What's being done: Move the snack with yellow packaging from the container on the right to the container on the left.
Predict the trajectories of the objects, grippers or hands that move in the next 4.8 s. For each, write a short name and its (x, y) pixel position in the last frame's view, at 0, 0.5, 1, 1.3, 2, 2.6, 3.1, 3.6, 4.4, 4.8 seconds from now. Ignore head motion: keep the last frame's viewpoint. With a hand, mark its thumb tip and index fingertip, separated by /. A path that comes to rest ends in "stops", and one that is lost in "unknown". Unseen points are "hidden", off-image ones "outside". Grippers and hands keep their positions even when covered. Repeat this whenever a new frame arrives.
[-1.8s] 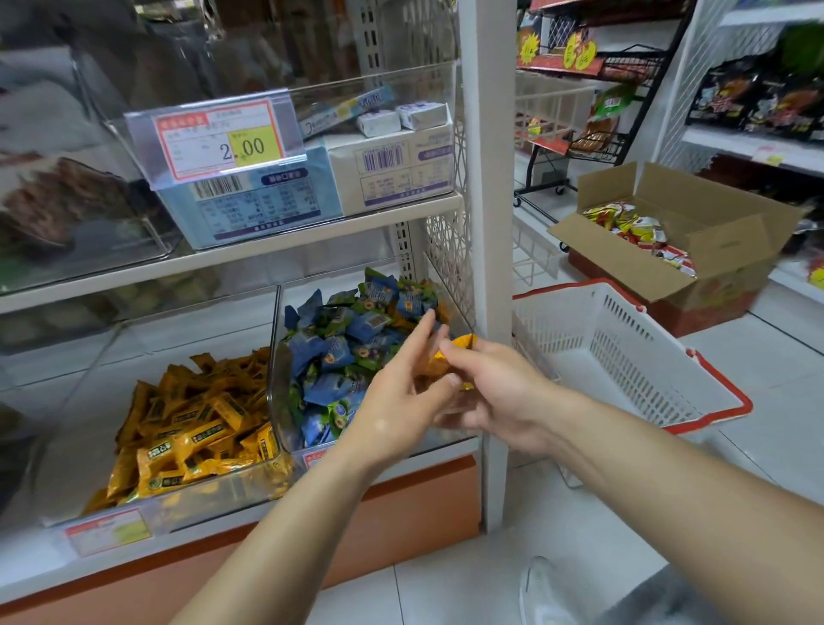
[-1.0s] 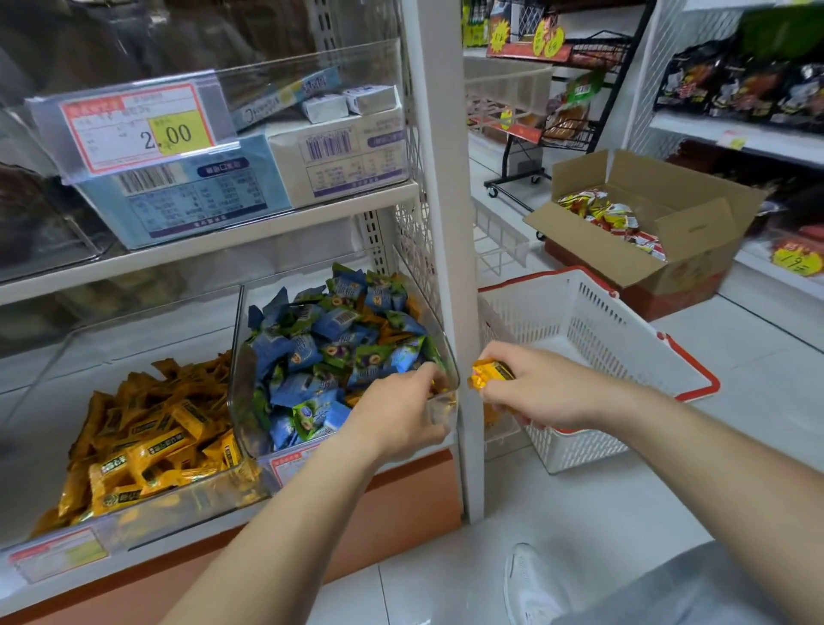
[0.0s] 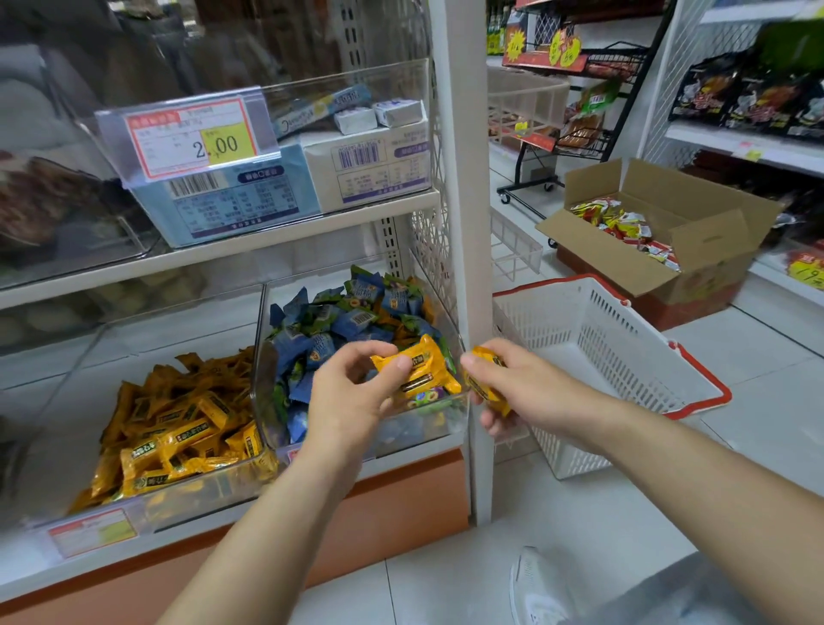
bunch of yellow snack packets: (489, 379) (470, 367) (509, 376) (492, 397) (244, 348) hidden hidden hidden hidden hidden
pair of yellow snack packets: (418, 367) (455, 384) hidden hidden hidden hidden hidden hidden hidden hidden
yellow snack packet: hidden hidden (454, 383) (453, 390) (184, 386) hidden hidden hidden hidden hidden
yellow snack packet: hidden hidden hidden hidden hidden (349, 409) (381, 406) (380, 397) (330, 326) (316, 346)
yellow snack packet: hidden hidden hidden hidden hidden hidden hidden hidden (336, 369) (299, 366)
left hand: (407, 358)/(399, 354) (452, 364)/(448, 355) (454, 378)/(447, 360) (453, 374)/(443, 365) (179, 377)/(162, 361) (223, 375)/(230, 363) (371, 428)/(365, 396) (354, 437)/(350, 398) (341, 369)/(318, 335) (298, 360)/(290, 329)
right hand: (460, 354)/(463, 365) (442, 340)/(444, 347) (476, 381)/(489, 359) (460, 405)/(472, 382) (207, 352)/(223, 321) (296, 342)/(294, 336) (377, 396)/(369, 390) (372, 415)/(375, 395) (327, 335)/(324, 342) (315, 358)/(320, 333)

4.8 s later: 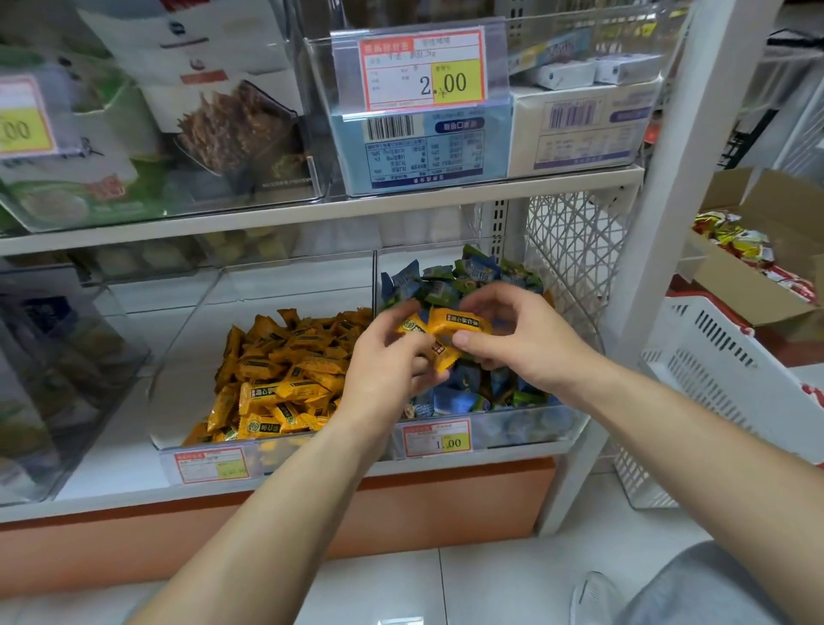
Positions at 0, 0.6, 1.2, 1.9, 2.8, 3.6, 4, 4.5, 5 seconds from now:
yellow snack packet: hidden hidden hidden (477, 321) (433, 349) (435, 310) (374, 299) hidden hidden
yellow snack packet: hidden hidden hidden hidden hidden (458, 331) (397, 313) hidden hidden
left hand: (429, 335)/(420, 301) (319, 331)/(302, 286) (485, 430)/(483, 382) (478, 339)/(473, 315) (434, 358)/(436, 344) (433, 319)/(432, 306) (382, 305)/(381, 285) (408, 343)/(387, 293) (396, 339)/(380, 299)
right hand: (452, 336)/(456, 310) (483, 363)/(475, 363) (511, 391)/(495, 385) (484, 328)/(481, 315) (476, 400)/(466, 364) (469, 328)/(459, 298) (427, 308)/(434, 295) (463, 317)/(462, 307) (452, 338)/(468, 325)

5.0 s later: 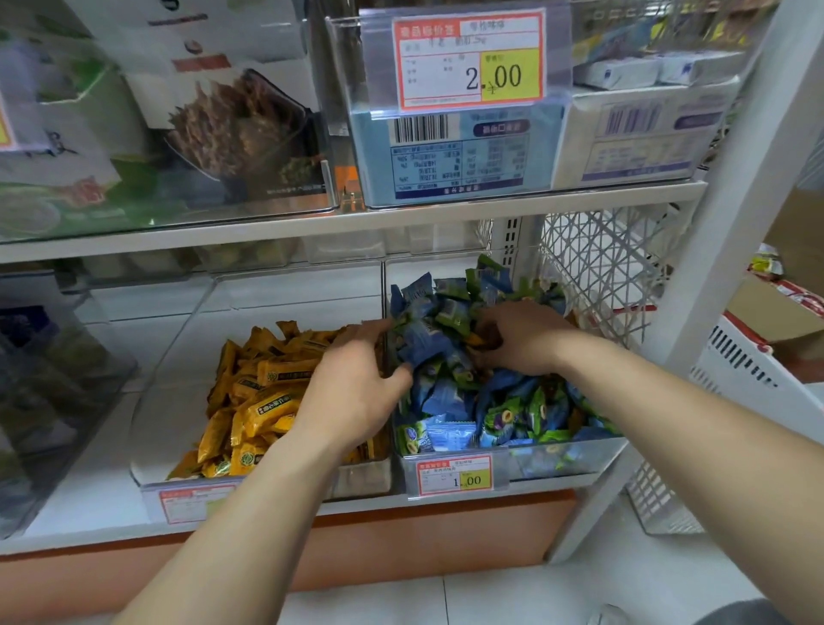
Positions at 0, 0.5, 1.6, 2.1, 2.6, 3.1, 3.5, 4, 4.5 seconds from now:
yellow snack packet: hidden hidden (474, 358) (449, 343) (448, 354) (445, 364) (445, 364) (433, 333) (430, 328)
pair of yellow snack packets: hidden hidden hidden hidden hidden (528, 359) (527, 363) (487, 333) (448, 336)
left hand: (409, 361)/(391, 316) (418, 350)/(400, 309) (343, 352)/(313, 310) (475, 350)/(467, 303) (458, 356)/(462, 327) (457, 366)/(462, 338) (457, 362)/(461, 335) (439, 329)/(442, 316) (413, 290)/(428, 315)
right hand: (468, 359)/(484, 344) (492, 339)/(496, 321) (456, 380)/(462, 360) (465, 325)/(471, 314) (510, 351)/(532, 303) (509, 372)/(521, 342) (511, 375)/(526, 369) (483, 285)/(476, 284) (450, 306)/(448, 293)

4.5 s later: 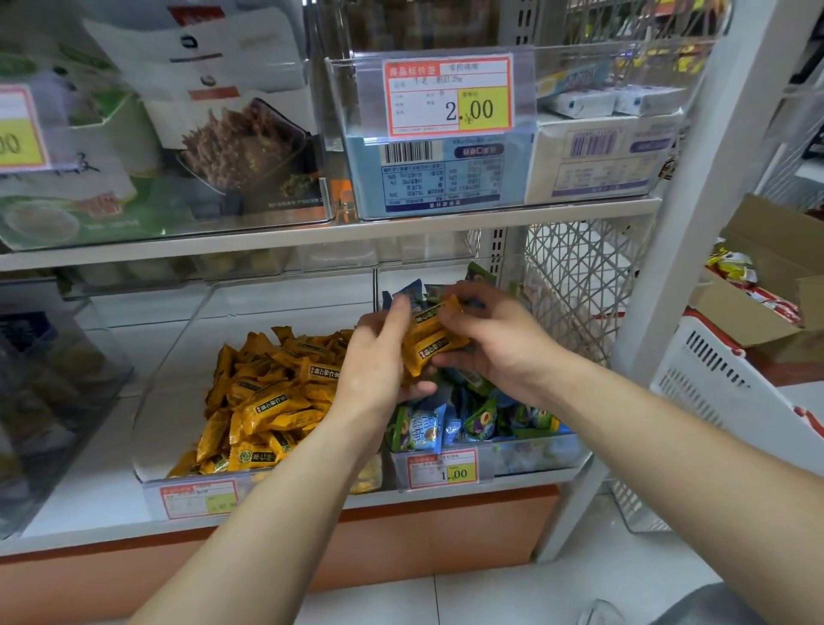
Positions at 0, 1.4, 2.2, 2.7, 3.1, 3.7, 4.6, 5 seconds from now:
bunch of yellow snack packets: hidden (503, 331) (515, 303) (516, 305) (515, 306) (517, 307) (505, 272) (380, 330)
bunch of yellow snack packets: hidden hidden hidden (488, 352) (501, 364) (499, 362) (445, 281) (335, 305)
left hand: (403, 295)/(417, 318) (501, 359)/(496, 326) (507, 373)/(475, 323) (508, 375)/(482, 342) (522, 378)/(496, 340) (533, 378)/(508, 358) (451, 277)/(452, 278) (351, 282)/(347, 285)
right hand: (437, 309)/(436, 298) (487, 343)/(489, 349) (517, 300)/(512, 291) (518, 304)/(514, 300) (517, 304)/(513, 297) (519, 305)/(514, 295) (504, 270)/(499, 262) (363, 317)/(353, 299)

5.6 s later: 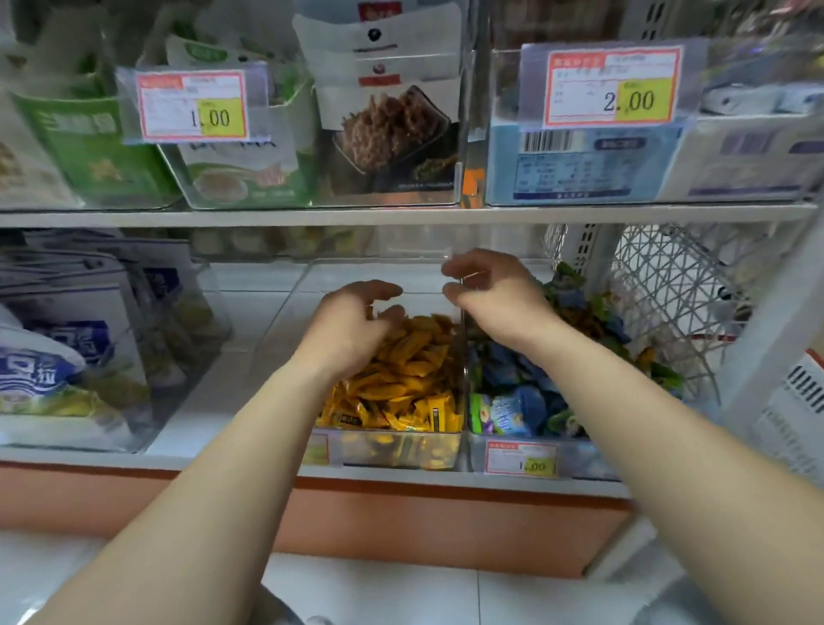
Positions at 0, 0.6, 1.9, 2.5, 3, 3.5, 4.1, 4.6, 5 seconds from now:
yellow snack packet: hidden hidden hidden hidden (543, 290) (448, 288) (444, 301) (465, 293) (490, 288)
pair of yellow snack packets: hidden hidden hidden hidden hidden hidden (517, 313) (545, 305) (511, 330)
left hand: (401, 305)/(402, 287) (550, 352)/(545, 317) (534, 353)/(537, 328) (529, 350)/(521, 350) (548, 298)/(518, 261) (465, 290)/(451, 270) (460, 307)/(446, 287) (478, 292)/(457, 266) (497, 289)/(504, 284)
right hand: (441, 282)/(439, 268) (546, 321)/(536, 315) (549, 317)/(539, 311) (535, 337)/(525, 336) (550, 275)/(545, 263) (529, 268)/(519, 260) (504, 329)/(518, 323) (545, 290)/(557, 281) (520, 305)/(525, 295)

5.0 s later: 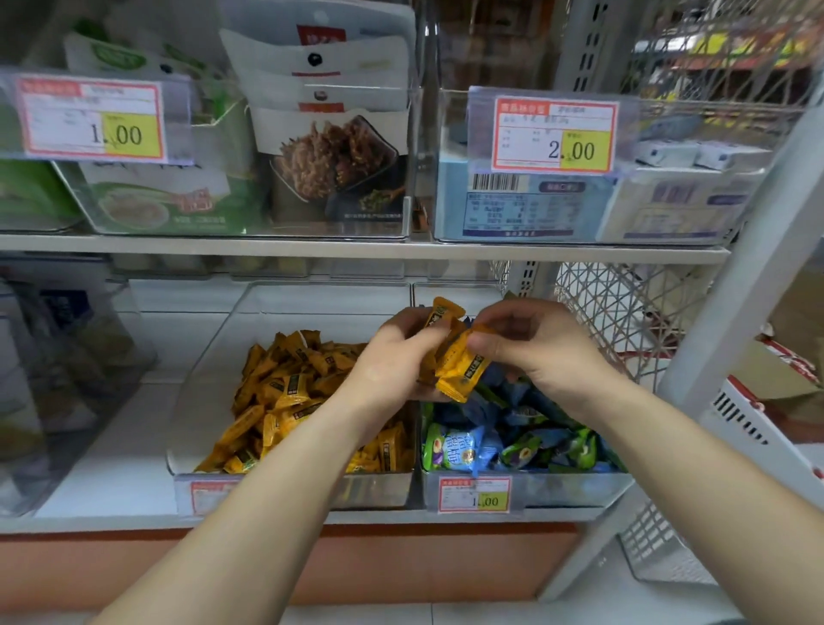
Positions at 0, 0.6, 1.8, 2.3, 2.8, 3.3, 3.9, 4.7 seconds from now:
yellow snack packet: (440, 320) (336, 318) hidden hidden hidden hidden hidden hidden
pair of yellow snack packets: (461, 365) (353, 335) hidden hidden hidden hidden hidden hidden
yellow snack packet: hidden hidden (438, 390) (444, 379) (464, 331) (377, 343) hidden hidden
yellow snack packet: hidden hidden hidden hidden hidden hidden (597, 378) (582, 399)
left hand: (446, 321)/(454, 316) (369, 344)/(335, 279) (432, 384)/(420, 338) (430, 388)/(416, 338) (482, 358)/(449, 307) (382, 364)/(368, 331) (616, 396)/(601, 357) (591, 439)/(603, 369)
right hand: (470, 341)/(475, 329) (460, 319)/(453, 320) (436, 399)/(428, 372) (446, 387)/(442, 371) (464, 327)/(479, 321) (563, 351)/(567, 337) (639, 434)/(673, 397) (642, 457)/(657, 396)

